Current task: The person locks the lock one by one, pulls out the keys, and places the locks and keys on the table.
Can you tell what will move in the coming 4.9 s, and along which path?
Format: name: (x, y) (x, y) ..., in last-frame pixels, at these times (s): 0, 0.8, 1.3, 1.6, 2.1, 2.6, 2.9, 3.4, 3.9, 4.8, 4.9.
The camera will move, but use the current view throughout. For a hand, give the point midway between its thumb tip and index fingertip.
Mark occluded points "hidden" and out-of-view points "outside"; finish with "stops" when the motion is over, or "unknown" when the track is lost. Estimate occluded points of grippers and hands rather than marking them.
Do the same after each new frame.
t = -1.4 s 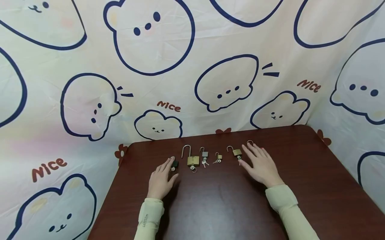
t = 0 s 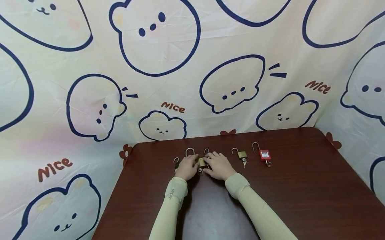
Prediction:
large brass padlock with long shackle: (202, 162) (205, 170) (211, 174) (215, 177) (217, 176) (222, 167) stops
left hand: (195, 159) (192, 162) (193, 169) (193, 171) (195, 172) (198, 164) (201, 163) (203, 171) (204, 167) (201, 162) (201, 161)
right hand: (199, 164) (200, 170) (207, 175) (211, 177) (215, 173) (220, 163) stops

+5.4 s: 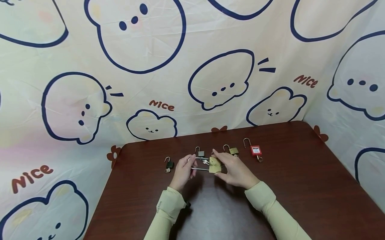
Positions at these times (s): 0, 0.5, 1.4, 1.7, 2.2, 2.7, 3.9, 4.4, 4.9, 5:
left hand: (192, 160) (192, 160) (198, 159) (196, 157) (197, 158) (200, 160) (206, 162) (202, 161) stops
right hand: (210, 162) (211, 165) (210, 170) (210, 168) (208, 166) (209, 167) (209, 169) (217, 164) (220, 170) (220, 170)

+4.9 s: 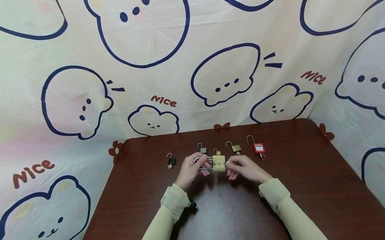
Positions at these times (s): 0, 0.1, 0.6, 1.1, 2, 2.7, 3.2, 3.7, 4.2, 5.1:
large brass padlock with long shackle: (216, 163) (217, 163) (206, 160) (197, 158) (152, 156) (149, 159) (148, 161) stops
key of the large brass padlock: (227, 163) (228, 164) (237, 160) (243, 156) (275, 145) (287, 145) stops
left hand: (204, 158) (204, 158) (195, 156) (185, 153) (141, 154) (135, 158) (135, 165) (134, 166) (132, 168) (139, 160)
right hand: (222, 168) (223, 168) (235, 163) (243, 157) (274, 145) (286, 144) (287, 145) (287, 146) (287, 146) (285, 141)

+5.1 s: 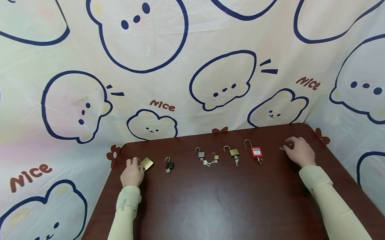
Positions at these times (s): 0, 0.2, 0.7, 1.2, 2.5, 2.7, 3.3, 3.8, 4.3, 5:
black padlock: (170, 164) (170, 164) (171, 163) (178, 162) (215, 166) (217, 164) (216, 167) (217, 168) (217, 170) (218, 171)
left hand: (137, 163) (154, 160) (167, 163) (178, 164) (208, 166) (207, 165) (206, 166) (208, 167) (206, 167) (209, 169)
right hand: (282, 144) (272, 143) (243, 152) (233, 156) (211, 170) (213, 168) (212, 171) (215, 173) stops

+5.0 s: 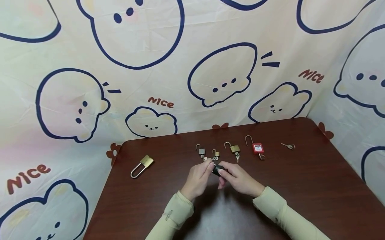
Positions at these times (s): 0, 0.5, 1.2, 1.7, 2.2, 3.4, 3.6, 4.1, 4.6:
black padlock: (217, 170) (217, 170) (216, 169) (214, 166) (214, 165) (201, 159) (198, 159) (171, 163) (153, 170)
key of the black padlock: hidden hidden hidden (221, 169) (221, 168) (227, 164) (230, 162) (244, 156) (272, 149)
left hand: (209, 168) (209, 168) (207, 167) (205, 165) (205, 164) (193, 159) (188, 160) (163, 163) (145, 170)
right hand: (214, 174) (213, 174) (213, 173) (216, 174) (218, 175) (226, 171) (229, 169) (243, 162) (271, 150)

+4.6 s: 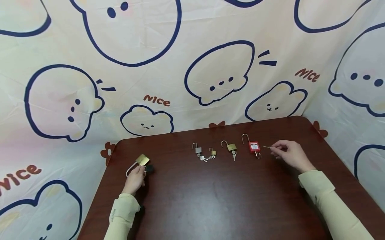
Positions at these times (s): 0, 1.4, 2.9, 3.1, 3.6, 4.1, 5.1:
key of the black padlock: (268, 147) (284, 152) stops
left hand: (141, 170) (136, 176) (136, 175) (136, 173) (157, 159) (187, 149) (197, 153)
right hand: (267, 149) (284, 153) (284, 151) (283, 150) (262, 142) (223, 148) (200, 163)

